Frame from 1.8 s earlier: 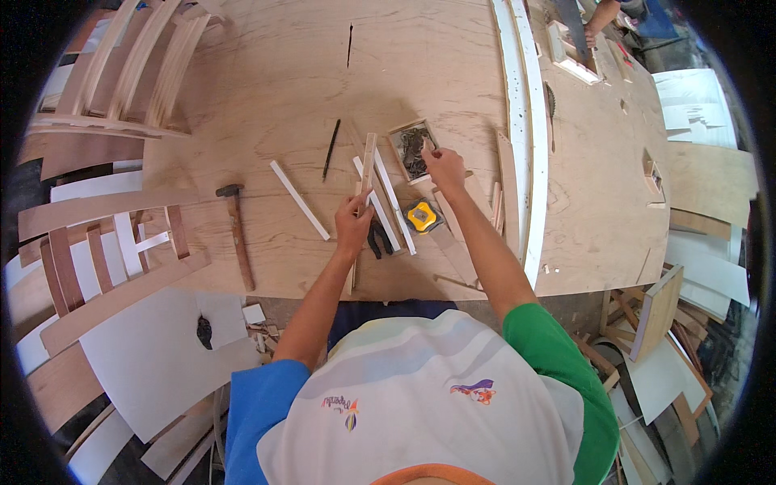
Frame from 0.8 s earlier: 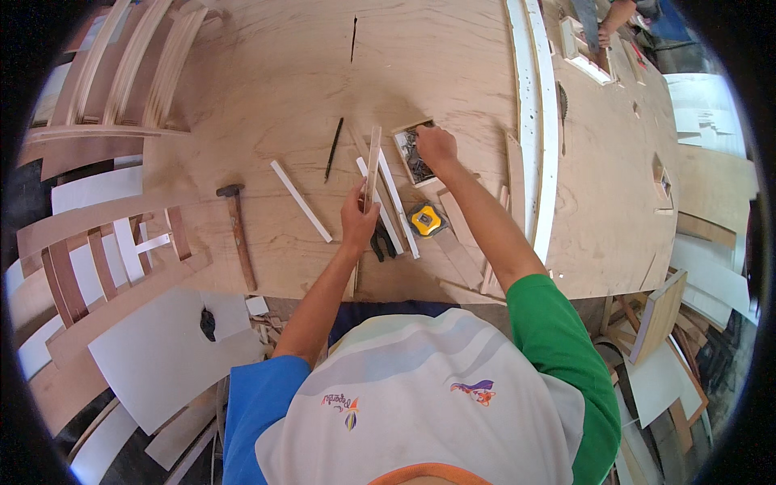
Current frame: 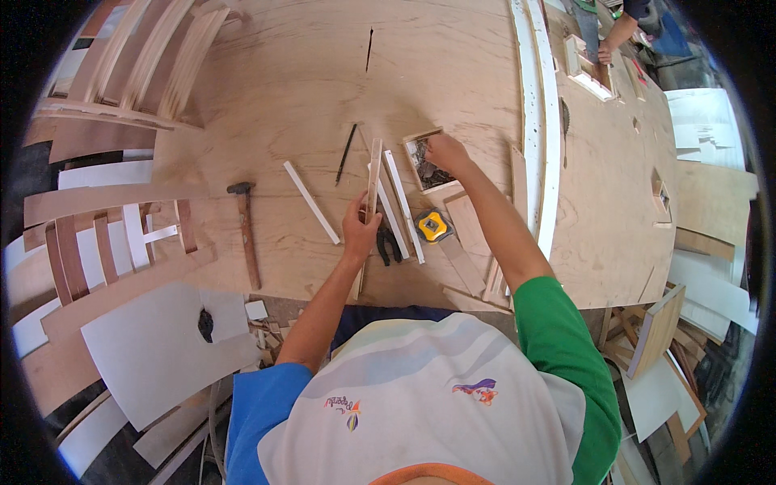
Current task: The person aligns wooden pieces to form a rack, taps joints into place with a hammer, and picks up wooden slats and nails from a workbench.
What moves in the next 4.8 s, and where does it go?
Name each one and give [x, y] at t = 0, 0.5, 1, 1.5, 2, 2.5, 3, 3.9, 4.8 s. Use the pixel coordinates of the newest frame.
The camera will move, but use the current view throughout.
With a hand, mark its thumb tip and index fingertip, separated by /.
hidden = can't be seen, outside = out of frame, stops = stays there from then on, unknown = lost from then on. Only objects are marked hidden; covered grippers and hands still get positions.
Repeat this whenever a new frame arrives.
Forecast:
white-faced wooden slat: [373, 182] [389, 185] [424, 215] [482, 337] [558, 393] [595, 378] [655, 322] [645, 222] [651, 213]
left hand: [379, 216]/[367, 191] [391, 220]/[381, 193] [404, 245]/[407, 224] [459, 339]/[470, 330] [543, 395]/[552, 386] [590, 381]/[594, 374] [649, 329]/[649, 322] [645, 237]/[640, 230] [655, 226]/[647, 221]
right hand: [431, 151]/[432, 151] [445, 163]/[441, 167] [446, 222]/[442, 221] [492, 343]/[489, 340] [565, 400]/[563, 396] [595, 381]/[595, 376] [655, 336]/[653, 331] [657, 209]/[656, 200] [652, 192]/[650, 193]

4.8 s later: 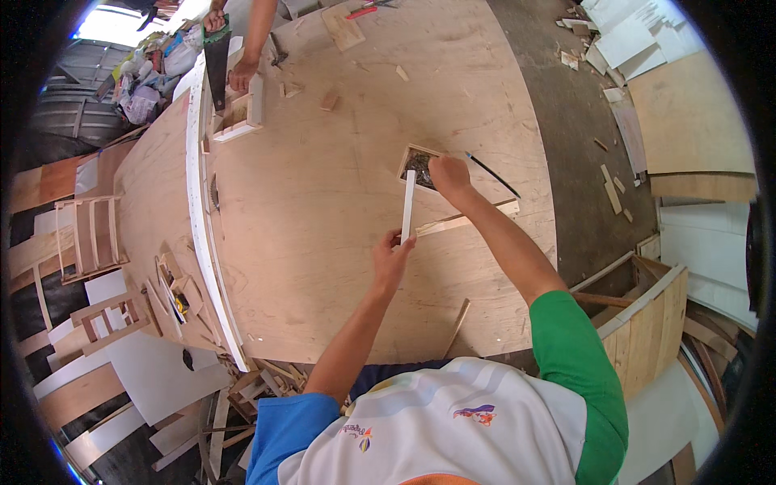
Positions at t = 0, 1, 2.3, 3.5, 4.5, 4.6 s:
white-faced wooden slat: [406, 216] [387, 252] [354, 319] [400, 224] [396, 229] [397, 231]
small metal nail: hidden [444, 176] [385, 313] hidden hidden hidden
left hand: [413, 238]/[406, 232] [397, 271]/[391, 260] [366, 339]/[364, 324] [407, 243]/[403, 236] stops
right hand: [436, 168]/[439, 171] [450, 167]/[447, 170] [386, 323]/[378, 304] [436, 168]/[434, 163] [439, 181]/[435, 172] [435, 182]/[430, 175]

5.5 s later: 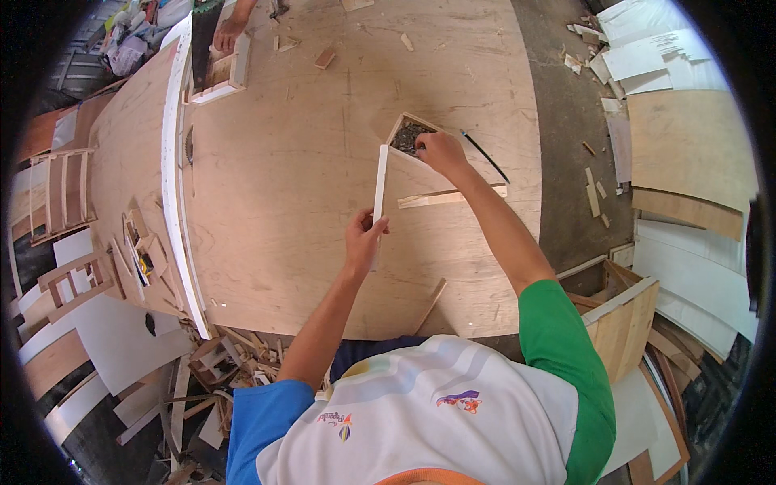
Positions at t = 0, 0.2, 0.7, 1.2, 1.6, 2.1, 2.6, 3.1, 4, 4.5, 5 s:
white-faced wooden slat: [378, 201] [376, 201] [376, 202] [375, 203] [371, 206] [379, 204] [388, 201] [364, 255] [214, 398] [188, 375] [165, 359]
small metal nail: hidden hidden hidden hidden hidden [426, 127] [441, 140] [412, 235] hidden hidden hidden
left hand: [385, 218]/[381, 211] [382, 218]/[380, 210] [382, 218]/[379, 212] [383, 219]/[378, 212] [378, 222]/[374, 215] [386, 220]/[382, 213] [395, 220]/[392, 212] [372, 274]/[371, 251] [215, 404]/[216, 393] [196, 381]/[190, 374] [173, 365]/[169, 362]
right hand: [420, 152]/[418, 147] [419, 150]/[417, 144] [412, 151]/[408, 145] [410, 141]/[412, 143] [411, 141]/[411, 137] [426, 135]/[425, 133] [448, 143]/[446, 132] [416, 243]/[414, 226] [182, 397]/[181, 391] [159, 363]/[161, 360] [140, 344]/[143, 340]

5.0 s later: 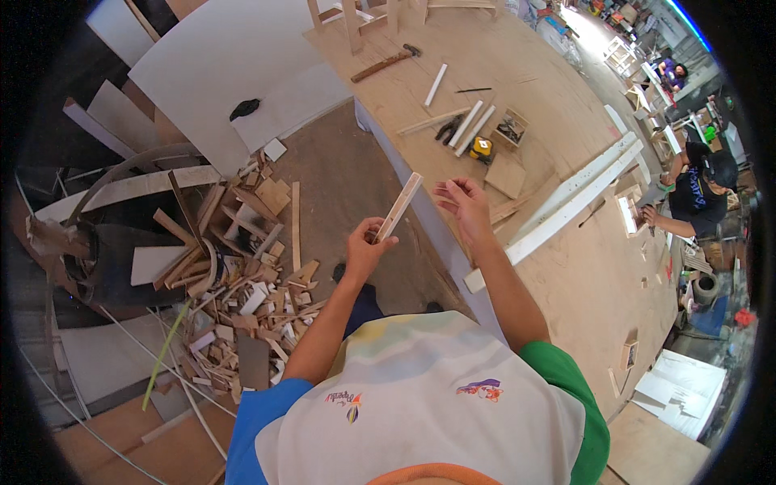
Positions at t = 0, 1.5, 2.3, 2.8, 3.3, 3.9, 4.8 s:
white-faced wooden slat: [393, 217] [323, 96] [338, 79] [369, 95] [387, 102] stops
small metal nail: hidden hidden hidden [395, 104] [417, 99] stops
left hand: [394, 238]/[385, 223] [323, 99]/[327, 99] [337, 79]/[343, 85] [370, 95]/[379, 93] [388, 104]/[395, 99] [389, 105]/[401, 99] [395, 102]/[408, 97]
right hand: [451, 182]/[447, 182] [351, 73]/[351, 75] [360, 73]/[362, 77] [396, 102]/[399, 106] [418, 99]/[421, 102] [422, 101]/[426, 105] [419, 97]/[422, 100]

